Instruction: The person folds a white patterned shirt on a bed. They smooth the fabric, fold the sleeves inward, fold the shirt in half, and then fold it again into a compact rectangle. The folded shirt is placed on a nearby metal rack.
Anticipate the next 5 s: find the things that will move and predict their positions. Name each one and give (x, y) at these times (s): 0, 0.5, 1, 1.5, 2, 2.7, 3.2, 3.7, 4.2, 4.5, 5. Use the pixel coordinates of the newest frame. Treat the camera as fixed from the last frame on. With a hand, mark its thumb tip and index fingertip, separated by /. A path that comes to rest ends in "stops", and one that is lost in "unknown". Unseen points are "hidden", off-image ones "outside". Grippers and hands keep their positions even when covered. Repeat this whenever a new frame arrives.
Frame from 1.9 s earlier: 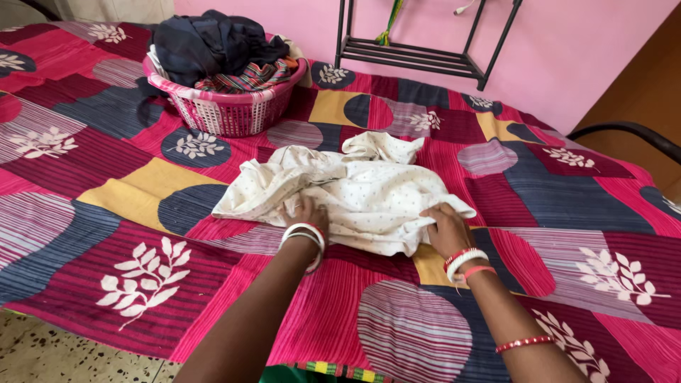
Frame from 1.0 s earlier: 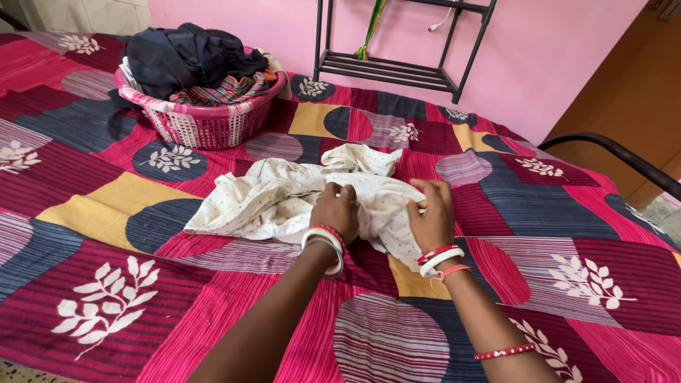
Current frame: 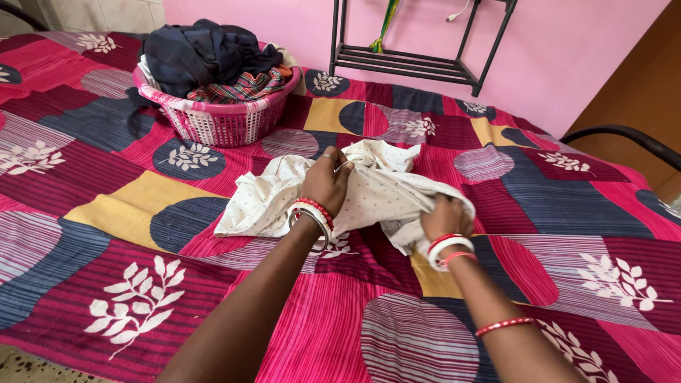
white patterned shirt: (353, 195) (372, 199) (364, 216) (363, 217) (373, 231) (368, 218) (388, 230) (386, 238) (391, 239) (384, 229) (387, 226)
left hand: (350, 162)/(342, 164) (359, 178)/(351, 179) (356, 276)/(355, 254) (321, 254)/(324, 242) (354, 272)/(339, 273) (346, 246)/(350, 237) (350, 285)/(352, 274) (308, 272)/(320, 247) (275, 254)/(268, 240) (282, 253)/(259, 237) (251, 243)/(247, 231)
right hand: (427, 208)/(437, 196) (492, 139)/(484, 136) (466, 271)/(468, 254) (458, 275)/(438, 264) (479, 293)/(465, 285) (508, 259)/(500, 239) (543, 307)/(531, 292) (418, 294)/(406, 263) (323, 262)/(322, 243) (305, 274)/(315, 243) (316, 266)/(303, 250)

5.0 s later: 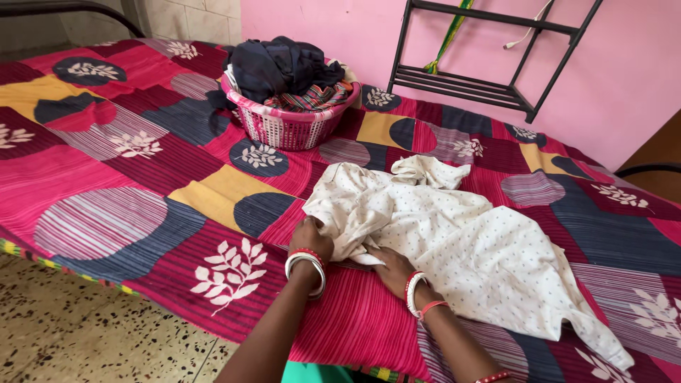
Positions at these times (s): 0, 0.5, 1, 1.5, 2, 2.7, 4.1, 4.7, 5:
white patterned shirt: (445, 234) (435, 246) (431, 242) (435, 238) (435, 237) (461, 236) (425, 256) (411, 244) (421, 245)
left hand: (322, 236)/(317, 225) (301, 262)/(288, 257) (323, 240)/(309, 225) (335, 237)/(331, 222) (324, 233)/(322, 221) (395, 225)/(373, 212) (380, 206)/(351, 169) (360, 170)/(363, 146) (361, 172)/(352, 141)
right hand: (375, 263)/(364, 247) (365, 290)/(347, 272) (365, 253)/(369, 244) (357, 239)/(367, 253) (371, 246)/(370, 243) (405, 216)/(398, 198) (423, 192)/(420, 178) (399, 193)/(398, 195) (409, 190)/(400, 183)

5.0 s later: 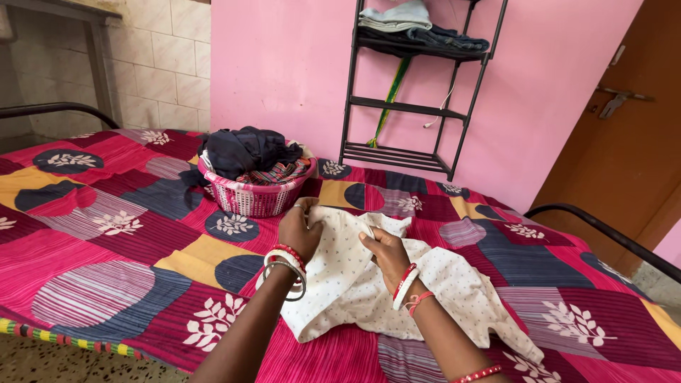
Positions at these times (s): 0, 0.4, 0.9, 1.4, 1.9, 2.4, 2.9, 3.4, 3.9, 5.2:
white patterned shirt: (375, 277) (376, 285) (377, 289) (405, 278) (405, 274) (392, 268) (392, 275) (386, 282) (387, 284) (382, 273)
left hand: (324, 225)/(315, 202) (350, 258)/(326, 214) (352, 259)/(327, 218) (350, 247)/(329, 212) (309, 269)/(302, 261) (302, 306)/(284, 273) (277, 289)/(273, 280) (325, 317)/(331, 294) (362, 336)/(363, 327) (351, 280)/(347, 275)
right hand: (361, 235)/(354, 231) (367, 227)/(357, 223) (360, 238)/(354, 224) (339, 249)/(338, 242) (345, 245)/(352, 247) (359, 293)/(360, 279) (358, 313)/(356, 313) (378, 331)/(362, 317) (441, 344)/(431, 331) (515, 314)/(511, 308)

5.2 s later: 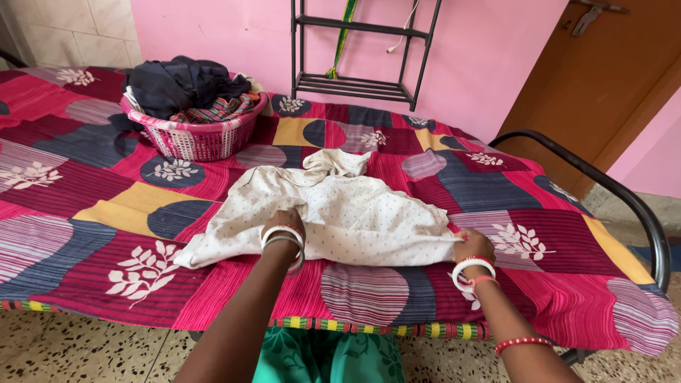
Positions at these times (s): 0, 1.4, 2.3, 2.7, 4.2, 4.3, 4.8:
white patterned shirt: (328, 215) (333, 215) (332, 222) (333, 218) (331, 220) (336, 219) (338, 223)
left hand: (294, 225)/(290, 220) (300, 243)/(304, 233) (340, 263)/(344, 251) (368, 265)/(375, 253) (378, 272)/(391, 265) (390, 278)/(389, 268) (364, 247)/(368, 236)
right hand: (459, 245)/(456, 240) (423, 254)/(412, 240) (439, 277)/(423, 267) (442, 264)/(442, 258) (465, 255)/(474, 243) (464, 262)/(476, 247) (422, 240)/(417, 231)

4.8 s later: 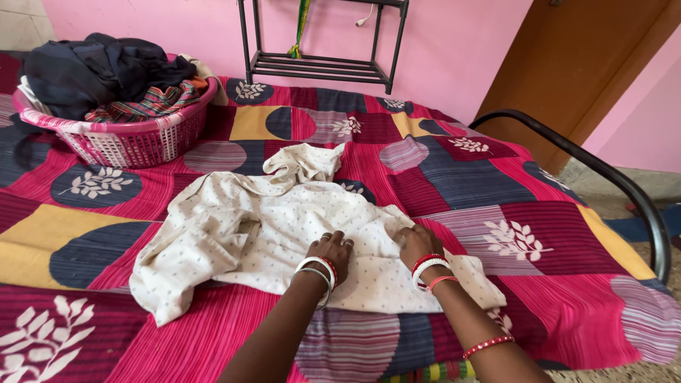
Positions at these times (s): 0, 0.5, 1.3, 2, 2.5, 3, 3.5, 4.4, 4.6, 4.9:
white patterned shirt: (311, 232) (303, 237) (302, 230) (302, 234) (313, 230) (313, 232) (316, 236) (320, 234) (325, 233) (333, 232)
left hand: (342, 259)/(346, 245) (349, 250)/(336, 228) (348, 251)/(335, 231) (343, 242)/(332, 226) (342, 241)/(330, 229) (349, 256)/(351, 243) (341, 267)/(345, 259) (321, 249)/(321, 242) (317, 243)/(319, 235) (324, 233)/(322, 216)
right hand: (408, 244)/(401, 234) (397, 233)/(406, 226) (444, 212)/(456, 207) (409, 226)/(402, 217) (410, 236)/(416, 222) (456, 242)/(454, 229) (460, 258)/(478, 258) (446, 267)/(443, 265) (448, 258)/(449, 252) (446, 238)/(446, 224)

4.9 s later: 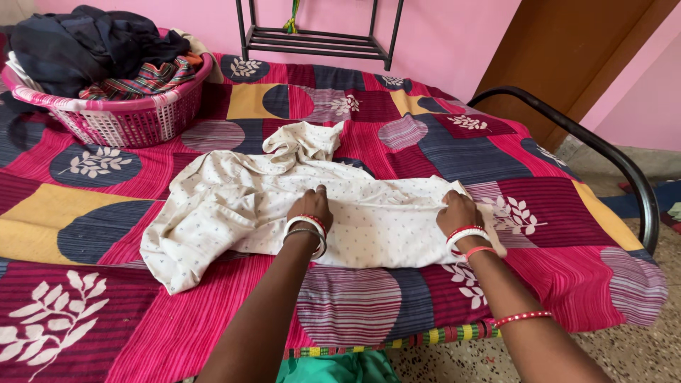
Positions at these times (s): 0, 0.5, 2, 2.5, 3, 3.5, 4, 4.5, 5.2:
white patterned shirt: (332, 207) (318, 206) (327, 208) (327, 216) (324, 214) (331, 210) (338, 212) (328, 211) (331, 212)
left hand: (324, 208)/(321, 192) (351, 259)/(336, 234) (305, 247)/(308, 241) (315, 267)/(307, 252) (241, 224)/(240, 211) (209, 219)/(185, 200) (200, 227)/(192, 218) (170, 237)/(167, 229) (229, 205)/(220, 198)
right hand: (445, 211)/(445, 198) (443, 243)/(435, 238) (426, 268)/(387, 254) (410, 270)/(381, 253) (312, 257)/(297, 240) (284, 234)/(281, 214) (281, 239)/(283, 227) (274, 240)/(276, 225) (264, 187)/(263, 183)

